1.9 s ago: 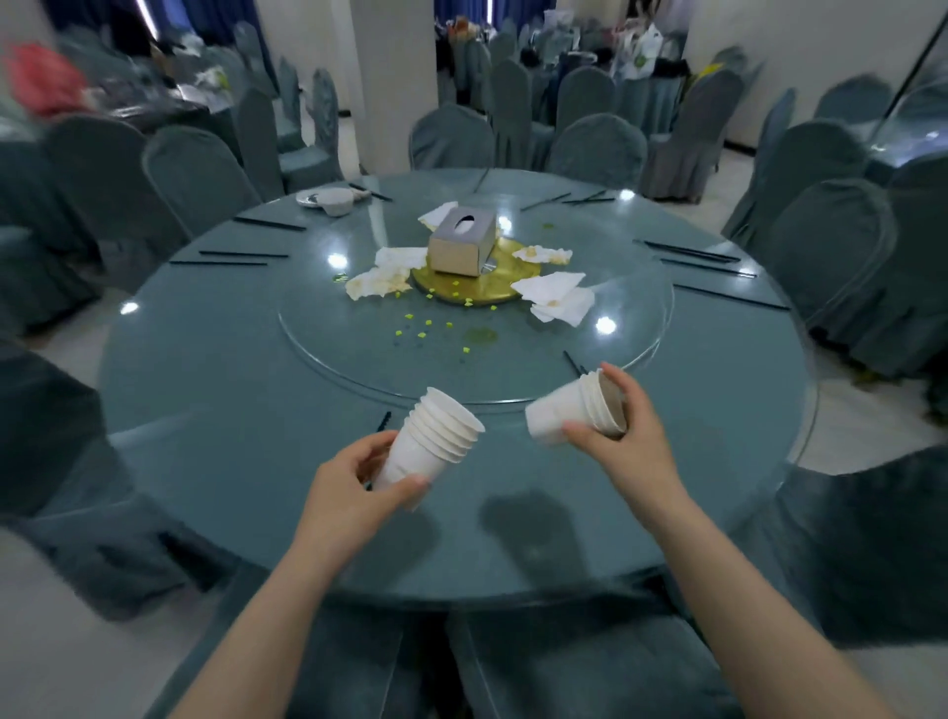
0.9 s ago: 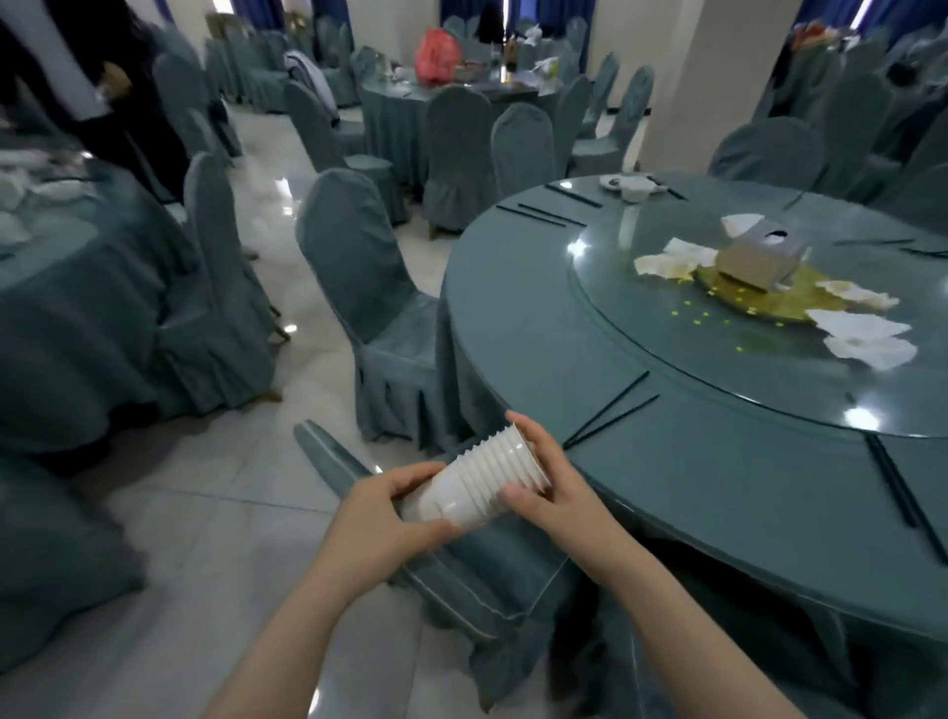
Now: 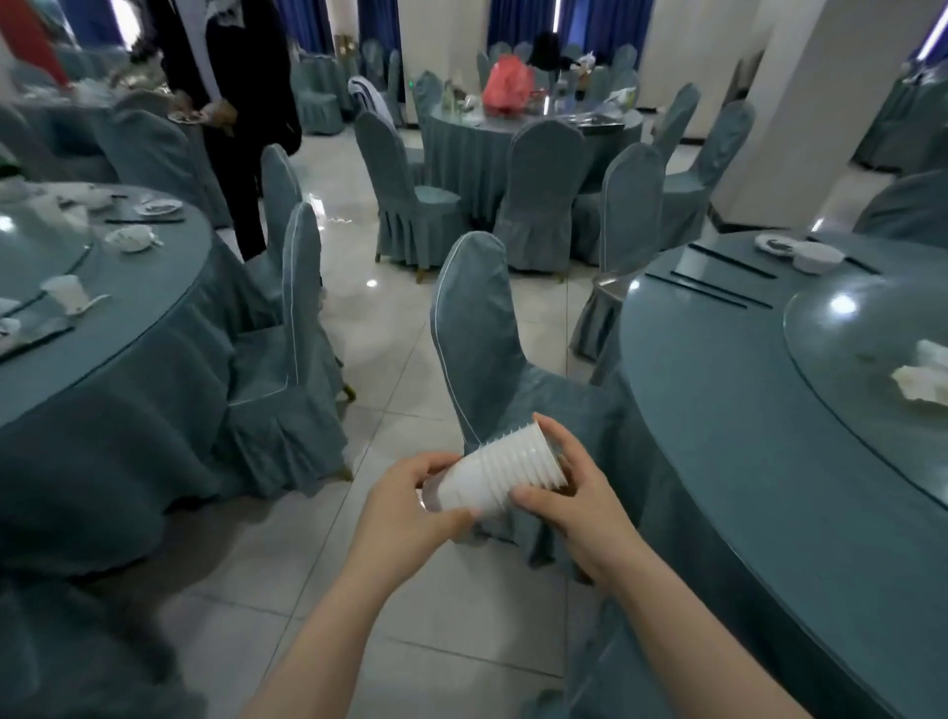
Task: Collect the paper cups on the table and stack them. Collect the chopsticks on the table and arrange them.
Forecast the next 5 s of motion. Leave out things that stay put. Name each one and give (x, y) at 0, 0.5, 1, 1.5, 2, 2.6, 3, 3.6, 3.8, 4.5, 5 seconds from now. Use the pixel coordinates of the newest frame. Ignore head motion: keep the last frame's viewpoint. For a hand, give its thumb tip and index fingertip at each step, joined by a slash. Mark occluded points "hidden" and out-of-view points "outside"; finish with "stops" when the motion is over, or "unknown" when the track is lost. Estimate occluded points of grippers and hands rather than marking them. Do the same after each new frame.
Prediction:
tall stack of white paper cups: (493, 474) (467, 298) (513, 243) (566, 233) (573, 195) (644, 200) (706, 213) (772, 239) (777, 248) stops
bunch of black chopsticks: (732, 261) (732, 261) (732, 261) (732, 261) (732, 261) (732, 261) (732, 261) (732, 261) (732, 261) (711, 278) (719, 276)
left hand: (473, 519)/(463, 462) (450, 321)/(450, 293) (490, 251)/(499, 232) (539, 237)/(553, 225) (550, 197)/(568, 189) (624, 194)/(641, 189) (682, 201)/(697, 197) (719, 221)/(730, 220) (720, 231)/(734, 233) (706, 249)/(729, 248) (708, 249)/(727, 254)
right hand: (511, 499)/(530, 419) (464, 302)/(495, 273) (501, 240)/(539, 229) (551, 237)/(582, 217) (560, 185)/(587, 182) (637, 196)/(659, 190) (700, 207)/(721, 205) (758, 233)/(783, 232) (761, 239)/(782, 249) (716, 275)/(718, 282) (720, 275)/(721, 276)

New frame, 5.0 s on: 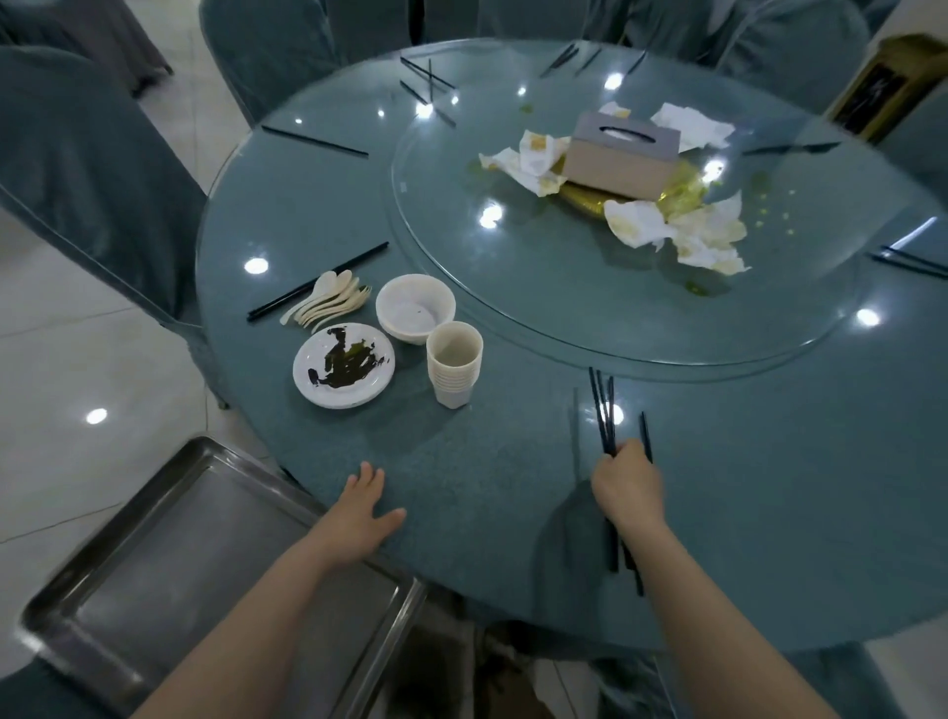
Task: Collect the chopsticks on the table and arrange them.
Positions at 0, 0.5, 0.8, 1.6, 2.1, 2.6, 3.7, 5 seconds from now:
bunch of black chopsticks: (607, 463) (630, 499) (626, 517) (540, 671) outside outside outside outside
left hand: (402, 506)/(375, 462) (404, 512)/(376, 464) (400, 548)/(374, 500) outside outside outside outside outside
right hand: (612, 461)/(611, 460) (624, 492)/(638, 501) (625, 517)/(639, 537) (508, 661)/(521, 681) outside outside outside (68, 230)/(53, 216)

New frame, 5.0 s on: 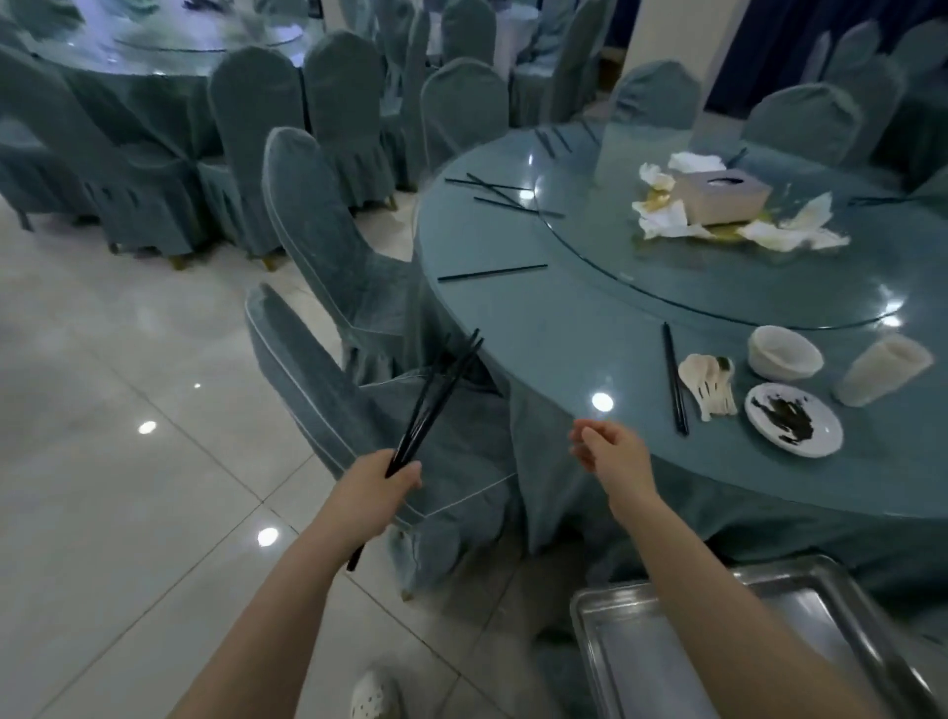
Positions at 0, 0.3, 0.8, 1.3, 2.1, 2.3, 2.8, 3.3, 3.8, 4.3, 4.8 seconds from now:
bunch of black chopsticks: (415, 437) (436, 360) (464, 301) (427, 282) (426, 277) (409, 264) (390, 265) (358, 251) (203, 273) (144, 267) (137, 183)
pair of black chopsticks: (674, 378) (674, 378) (660, 367) (584, 349) (442, 290) (430, 300) hidden hidden hidden hidden hidden
black chopstick: (492, 273) (492, 273) (492, 273) (492, 273) (492, 273) (492, 273) (492, 273) (470, 256) (278, 228) (161, 254) (185, 205)
left hand: (415, 459)/(414, 486) (433, 381)/(438, 392) (464, 317)/(470, 327) (434, 303)/(436, 310) (441, 288)/(453, 295) (422, 274)/(433, 279) (399, 273)/(408, 279) (379, 257)/(369, 264) (231, 263)/(260, 277) (171, 261)/(195, 262) (164, 181)/(178, 184)
right hand: (583, 434)/(572, 427) (625, 432)/(623, 427) (655, 412)/(666, 415) (606, 394)/(609, 401) (447, 325)/(448, 327) (468, 305)/(469, 311) (516, 277)/(516, 262) (500, 282)/(500, 287) (330, 271)/(321, 270) (239, 296)/(211, 278) (211, 196)/(209, 201)

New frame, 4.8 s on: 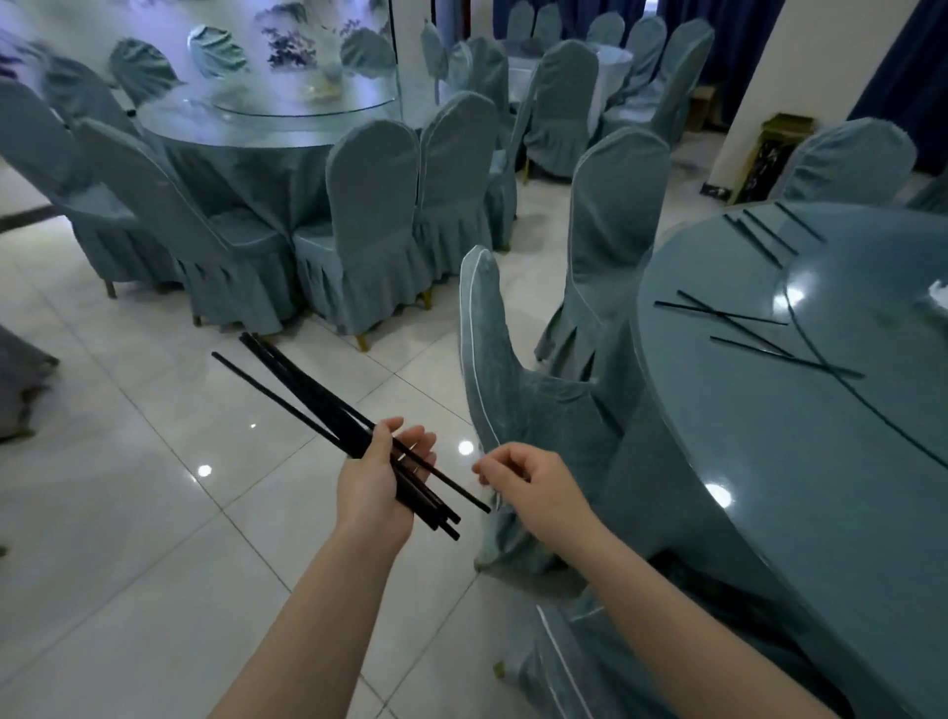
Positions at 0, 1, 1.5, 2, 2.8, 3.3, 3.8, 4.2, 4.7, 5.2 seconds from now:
bunch of black chopsticks: (348, 433) (469, 174) (528, 129) (620, 128) (737, 158) (760, 176) (756, 198) (733, 191) (714, 164) (709, 168)
three black chopsticks: (745, 329) (745, 329) (745, 329) (745, 329) (741, 328) (758, 353) (747, 336) (758, 278) (752, 238) (776, 240)
left hand: (387, 424)/(406, 424) (489, 173)/(488, 175) (542, 130)/(538, 131) (632, 131)/(626, 132) (747, 165)/(738, 162) (769, 185)/(761, 181) (765, 207)/(759, 203) (742, 198)/(738, 197) (724, 169)/(722, 168) (718, 174)/(718, 172)
right hand: (477, 464)/(474, 476) (579, 258)/(571, 251) (601, 216)/(598, 209) (658, 249)/(658, 250) (720, 304)/(725, 321) (749, 327)/(764, 348) (741, 325)/(741, 332) (745, 282)/(746, 277) (763, 248)/(773, 241) (788, 240)/(820, 224)

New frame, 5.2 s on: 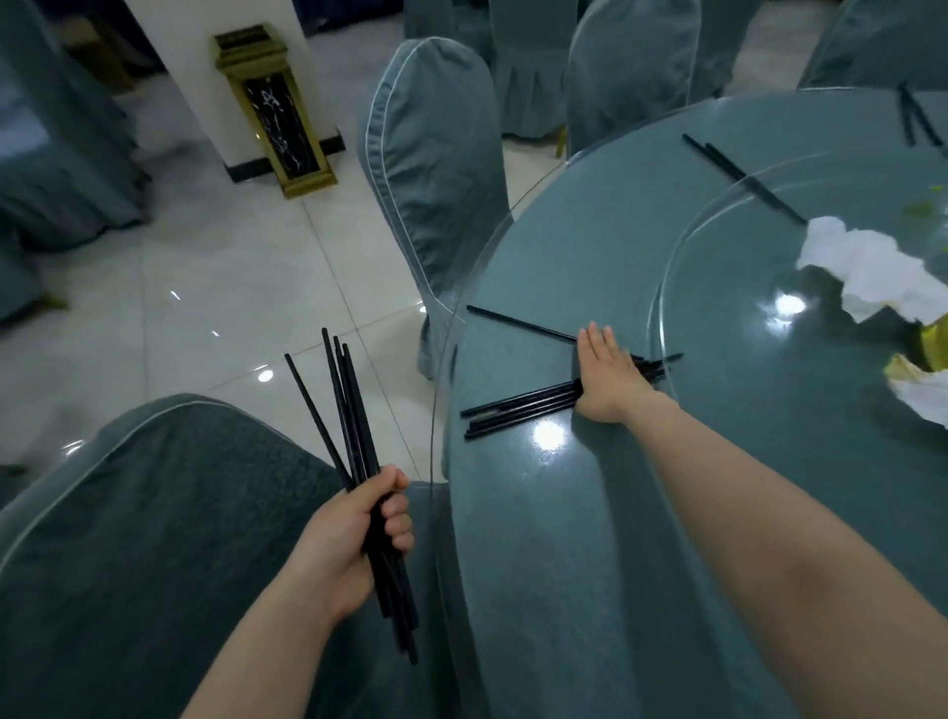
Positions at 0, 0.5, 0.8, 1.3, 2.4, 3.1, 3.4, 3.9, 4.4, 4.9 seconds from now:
bunch of black chopsticks: (366, 486) (358, 501) (330, 509) (266, 641) outside outside outside outside (94, 5) outside
three black chopsticks: (551, 396) (533, 423) (536, 466) (535, 505) outside outside hidden hidden hidden hidden
left hand: (397, 468)/(403, 484) (392, 482)/(399, 500) (367, 489)/(368, 510) (308, 602)/(312, 634) outside outside outside outside outside outside
right hand: (584, 399)/(587, 330) (558, 451)/(568, 425) (563, 502)/(574, 477) (595, 562)/(588, 540) outside outside outside outside (204, 41)/(182, 53) outside

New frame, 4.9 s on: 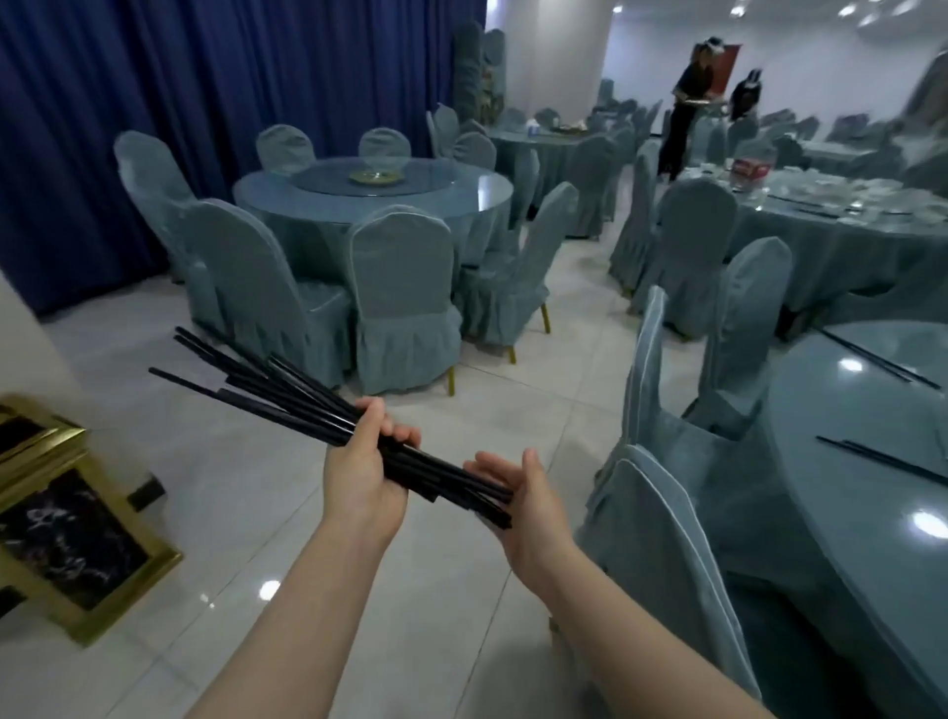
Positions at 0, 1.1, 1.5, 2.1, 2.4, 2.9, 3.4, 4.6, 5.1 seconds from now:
bunch of black chopsticks: (344, 430) (636, 263) (692, 260) (708, 272) (711, 278) (696, 265) (628, 226) (694, 203) (769, 214)
pair of black chopsticks: (884, 460) (884, 460) (884, 460) (907, 457) (880, 429) (807, 363) (651, 233) (705, 223) (771, 235)
left hand: (382, 403)/(378, 410) (657, 270)/(652, 271) (709, 271)/(706, 268) (722, 279)/(723, 280) (725, 286)/(727, 287) (712, 271)/(710, 271) (643, 231)/(644, 231) (704, 207)/(707, 207) (777, 218)/(778, 219)
right hand: (524, 452)/(474, 463) (725, 351)/(718, 349) (779, 403)/(784, 402) (876, 437)/(863, 448) (863, 451)/(861, 451) (791, 389)/(779, 383) (647, 248)/(643, 248) (725, 224)/(713, 225) (787, 254)/(783, 252)

